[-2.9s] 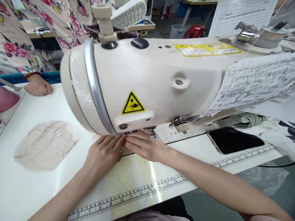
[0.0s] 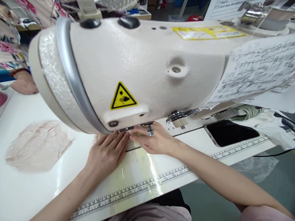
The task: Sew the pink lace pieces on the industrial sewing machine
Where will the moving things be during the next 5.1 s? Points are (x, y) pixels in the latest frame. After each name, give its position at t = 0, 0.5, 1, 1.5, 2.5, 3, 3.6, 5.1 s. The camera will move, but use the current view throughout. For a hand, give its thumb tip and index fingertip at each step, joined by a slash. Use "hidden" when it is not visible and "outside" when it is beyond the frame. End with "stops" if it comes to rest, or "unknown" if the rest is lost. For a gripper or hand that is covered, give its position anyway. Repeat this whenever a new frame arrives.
pink lace piece: (115, 136) (117, 137) (117, 137) (111, 135) (110, 134) (109, 135) (110, 133) (104, 130)
pink lace piece: (39, 146) (39, 146) (39, 146) (39, 146) (39, 146) (39, 146) (39, 146) (25, 154)
left hand: (125, 144)/(129, 133) (123, 142)/(127, 130) (120, 140)/(124, 129) (122, 141)/(124, 130) (123, 141)/(123, 131) (123, 141)/(123, 131) (123, 141)/(121, 131) (72, 155)/(62, 142)
right hand: (141, 135)/(133, 138) (139, 138)/(130, 138) (136, 139)/(126, 136) (137, 136)/(126, 131) (137, 135)/(125, 129) (136, 136)/(125, 127) (135, 134)/(126, 126) (137, 134)/(130, 130)

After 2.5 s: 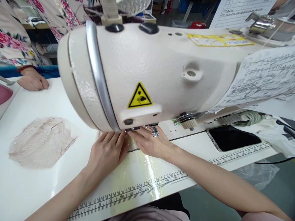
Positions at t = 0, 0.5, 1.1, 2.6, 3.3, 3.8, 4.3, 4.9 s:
pink lace piece: (113, 134) (113, 134) (113, 132) (108, 129) (108, 129) hidden hidden hidden
pink lace piece: (42, 142) (42, 142) (42, 142) (30, 149) (129, 167) (133, 163) (128, 159) (121, 155)
left hand: (127, 141)/(126, 131) (126, 141)/(126, 131) (126, 141)/(124, 131) (75, 153)/(66, 139) (139, 166)/(136, 146) (132, 148)/(135, 132) (126, 144)/(130, 132) (123, 140)/(128, 128)
right hand: (140, 136)/(128, 129) (139, 136)/(128, 128) (139, 135)/(129, 126) (141, 135)/(133, 131) (144, 136)/(137, 141) (145, 133)/(141, 138) (144, 132)/(136, 133) (140, 131)/(133, 131)

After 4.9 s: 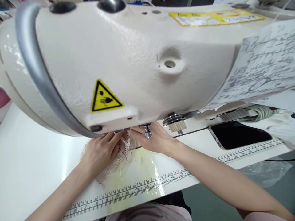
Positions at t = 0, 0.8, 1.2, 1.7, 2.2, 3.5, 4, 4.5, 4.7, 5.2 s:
pink lace piece: (113, 157) (112, 159) (105, 155) (105, 156) (106, 149) (112, 146) (112, 146) (111, 144) stops
left hand: (118, 140)/(123, 128) (117, 141)/(125, 129) (91, 193)/(103, 186) (85, 195)/(102, 189) (99, 175)/(100, 151) (117, 144)/(125, 133) (109, 143)/(122, 131) (111, 142)/(121, 129) (114, 141)/(121, 128) (116, 141)/(122, 127)
right hand: (135, 130)/(128, 131) (135, 131)/(128, 131) (136, 135)/(128, 138) (137, 140)/(127, 139) (133, 140)/(129, 141) unknown

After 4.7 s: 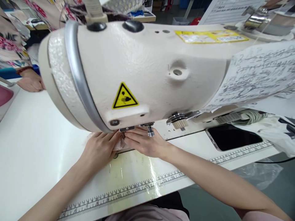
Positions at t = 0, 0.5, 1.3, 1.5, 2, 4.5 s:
left hand: (116, 141)/(123, 128) (118, 141)/(124, 127) (119, 140)/(126, 129) (117, 142)/(127, 134) (116, 140)/(124, 133) (120, 146)/(125, 133)
right hand: (133, 136)/(128, 138) (137, 133)/(130, 135) (139, 129)/(130, 130) (137, 130)/(131, 132) (133, 133)/(128, 135) (135, 135)/(130, 140)

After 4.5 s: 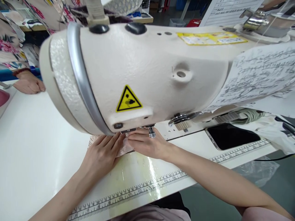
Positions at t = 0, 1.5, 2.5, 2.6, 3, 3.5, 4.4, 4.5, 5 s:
pink lace piece: (119, 146) (120, 141) (116, 140) (117, 141) (115, 139) (114, 141) (119, 143) stops
left hand: (121, 147)/(125, 134) (123, 143)/(126, 131) (117, 143)/(122, 136) (116, 145)/(120, 135) (120, 150)/(116, 156) (123, 154)/(127, 141) (122, 152)/(127, 133) (122, 151)/(127, 133) (122, 149)/(128, 133)
right hand: (136, 136)/(131, 142) (137, 132)/(132, 136) (133, 137)/(126, 140) (131, 139)/(127, 143) (127, 153)/(128, 152) (131, 149)/(127, 154) (129, 149)/(127, 153) (129, 148)/(127, 152) (132, 140)/(132, 146)

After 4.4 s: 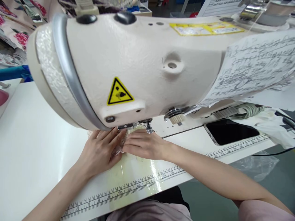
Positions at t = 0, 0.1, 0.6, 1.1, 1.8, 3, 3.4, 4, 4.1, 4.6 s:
pink lace piece: (118, 140) (117, 140) (118, 139) (117, 138) (114, 135) (112, 134) (109, 133) (111, 133) hidden hidden
left hand: (121, 148)/(126, 130) (121, 147)/(126, 130) (121, 145)/(127, 129) (122, 144)/(127, 129) (117, 140)/(121, 138) (115, 138)/(121, 129) (118, 138)/(124, 129) (118, 137)/(124, 129) (119, 136)/(121, 129) (120, 136)/(124, 127)
right hand: (127, 145)/(126, 149) (128, 145)/(126, 148) (131, 136)/(130, 142) (135, 128)/(133, 135) unknown

